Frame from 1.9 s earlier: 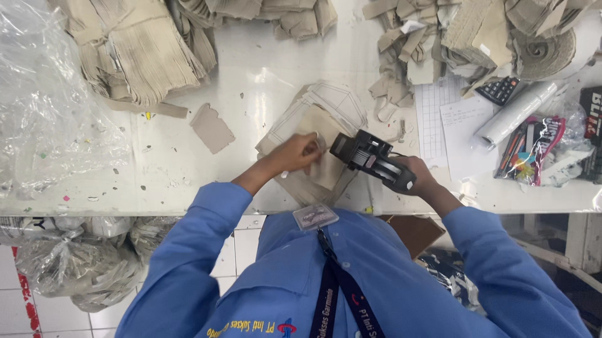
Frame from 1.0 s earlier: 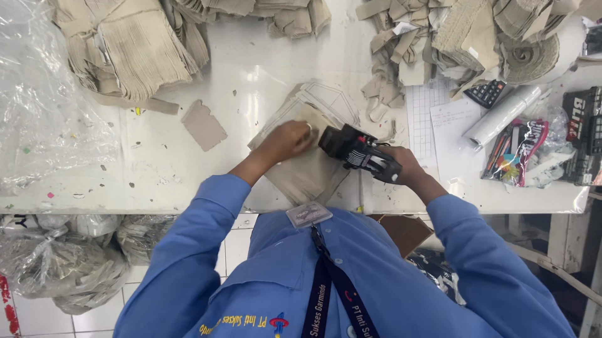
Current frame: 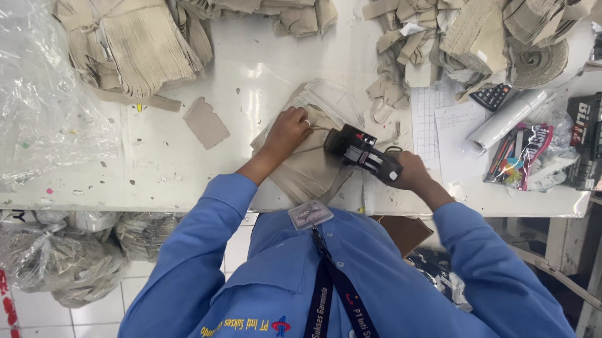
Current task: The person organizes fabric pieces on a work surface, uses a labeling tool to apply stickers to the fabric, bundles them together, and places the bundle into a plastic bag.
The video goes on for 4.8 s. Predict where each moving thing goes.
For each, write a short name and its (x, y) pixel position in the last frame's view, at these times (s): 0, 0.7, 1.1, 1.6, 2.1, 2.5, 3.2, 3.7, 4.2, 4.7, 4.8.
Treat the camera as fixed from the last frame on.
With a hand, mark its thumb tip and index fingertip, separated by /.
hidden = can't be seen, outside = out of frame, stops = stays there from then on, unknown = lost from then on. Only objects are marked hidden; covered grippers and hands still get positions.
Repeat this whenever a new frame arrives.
black labeling gun: (361, 153) (356, 152) (357, 152) (380, 151) (349, 149) (404, 159) (376, 175) stops
stack of beige fabric pieces: (307, 146) (307, 146) (306, 145) (304, 141) (307, 143) (312, 141) (323, 135) stops
left hand: (309, 134)/(304, 133) (310, 133)/(302, 134) (309, 127)/(303, 129) (315, 170)/(312, 169) (310, 121)/(306, 114) (316, 129)/(311, 121) (377, 175)/(369, 126) (378, 186)/(373, 131) (376, 181)/(374, 130) (372, 187)/(371, 142) (370, 191)/(369, 147)
right hand: (381, 180)/(387, 172) (370, 184)/(379, 181) (372, 186)/(384, 180) (381, 187)/(389, 184) (360, 185)/(374, 184) (414, 208)/(422, 181) (415, 209)/(408, 183) (420, 199)/(402, 202) (425, 190)/(405, 206) (435, 188)/(408, 214) (434, 192)/(409, 216)

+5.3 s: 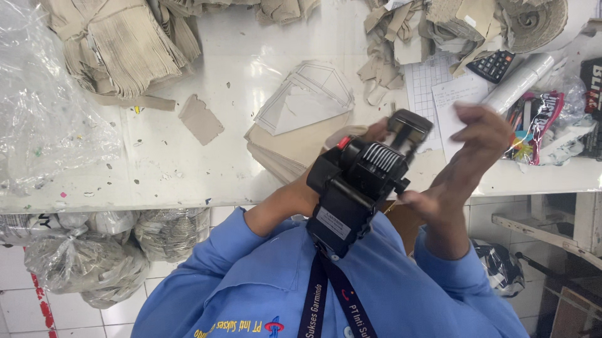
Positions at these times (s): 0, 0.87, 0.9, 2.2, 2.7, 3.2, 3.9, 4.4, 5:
black labeling gun: (365, 178) (439, 119) (440, 119) (440, 128) stops
stack of beige fabric pieces: (299, 120) (307, 129) (308, 128) (301, 136) (278, 122) (274, 155) (262, 154) (266, 160) (311, 127)
left hand: (372, 208)/(386, 124) (313, 186)/(320, 142) (314, 190)/(323, 142) (330, 160)/(322, 156) (257, 152)/(258, 120) (266, 158)/(239, 148) (264, 160)/(258, 151) (260, 170)/(251, 149) (279, 139)/(290, 132)
right hand: (405, 204)/(453, 139) (430, 143)/(470, 139) (431, 142)/(476, 136) (334, 155)/(337, 151) (302, 144)/(304, 116) (291, 162)/(318, 144) (269, 166)/(281, 141) (281, 176)/(280, 132) (329, 119)/(324, 97)

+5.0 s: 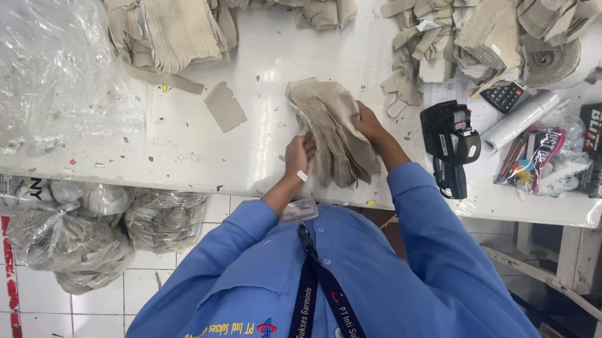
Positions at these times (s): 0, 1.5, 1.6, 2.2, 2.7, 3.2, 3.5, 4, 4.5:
stack of beige fabric pieces: (334, 131) (352, 150) (351, 155) (320, 136) (324, 132) (327, 136) stops
beige fabric tie strip: hidden (389, 177) (381, 175) (302, 129) (310, 132) (317, 132) (319, 132) (319, 144) (322, 150)
left hand: (308, 136)/(315, 133) (296, 155)/(291, 159) (312, 153)/(307, 154) (297, 133)/(293, 127) (309, 135)/(308, 135) (317, 135)/(319, 141) (316, 135)/(312, 133) (311, 134)/(296, 134) (314, 149)/(301, 151)
right hand: (350, 127)/(346, 106) (402, 186)/(398, 193) (384, 183)/(386, 191) (309, 141)/(308, 128) (315, 138)/(310, 137) (318, 149)/(322, 152) (319, 137)/(329, 141) (324, 152)/(330, 154) (331, 160)/(339, 163)

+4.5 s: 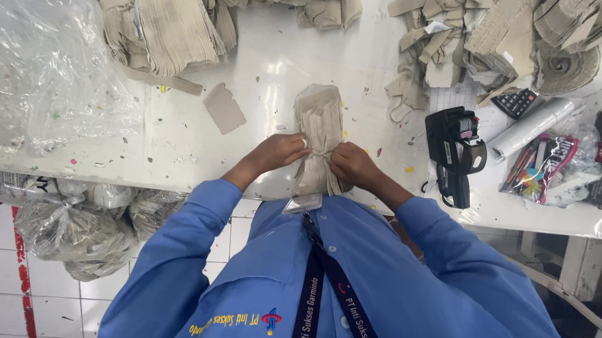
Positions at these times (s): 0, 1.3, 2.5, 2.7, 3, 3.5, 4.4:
beige fabric tie strip: (320, 154) (312, 130) (314, 141) (318, 133) (324, 122) (321, 127) hidden
left hand: (310, 155)/(298, 156) (314, 139)/(305, 141) (310, 151)/(300, 152) (321, 139)/(317, 140) (330, 132)/(325, 125) (313, 135)/(323, 125) outside
right hand: (329, 165)/(336, 168) (310, 142)/(310, 137) (318, 144)/(320, 139) (320, 149)/(327, 141) (326, 138)/(326, 137) (323, 144)/(327, 147) (293, 158)/(327, 103)

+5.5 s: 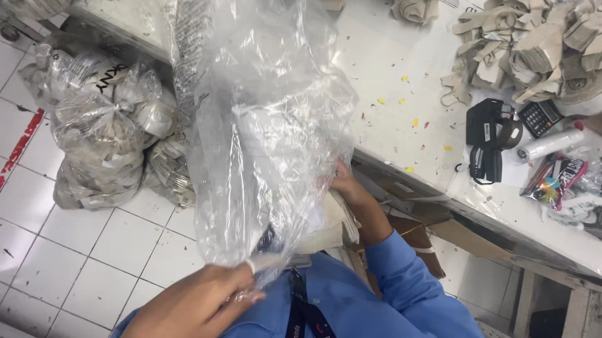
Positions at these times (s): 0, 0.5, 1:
stack of beige fabric pieces: (325, 218) (232, 169) (242, 169)
clear plastic bag: (268, 136) (209, 196) (202, 182)
right hand: (322, 185)/(315, 164) (263, 136)/(275, 126) (284, 144)/(284, 119)

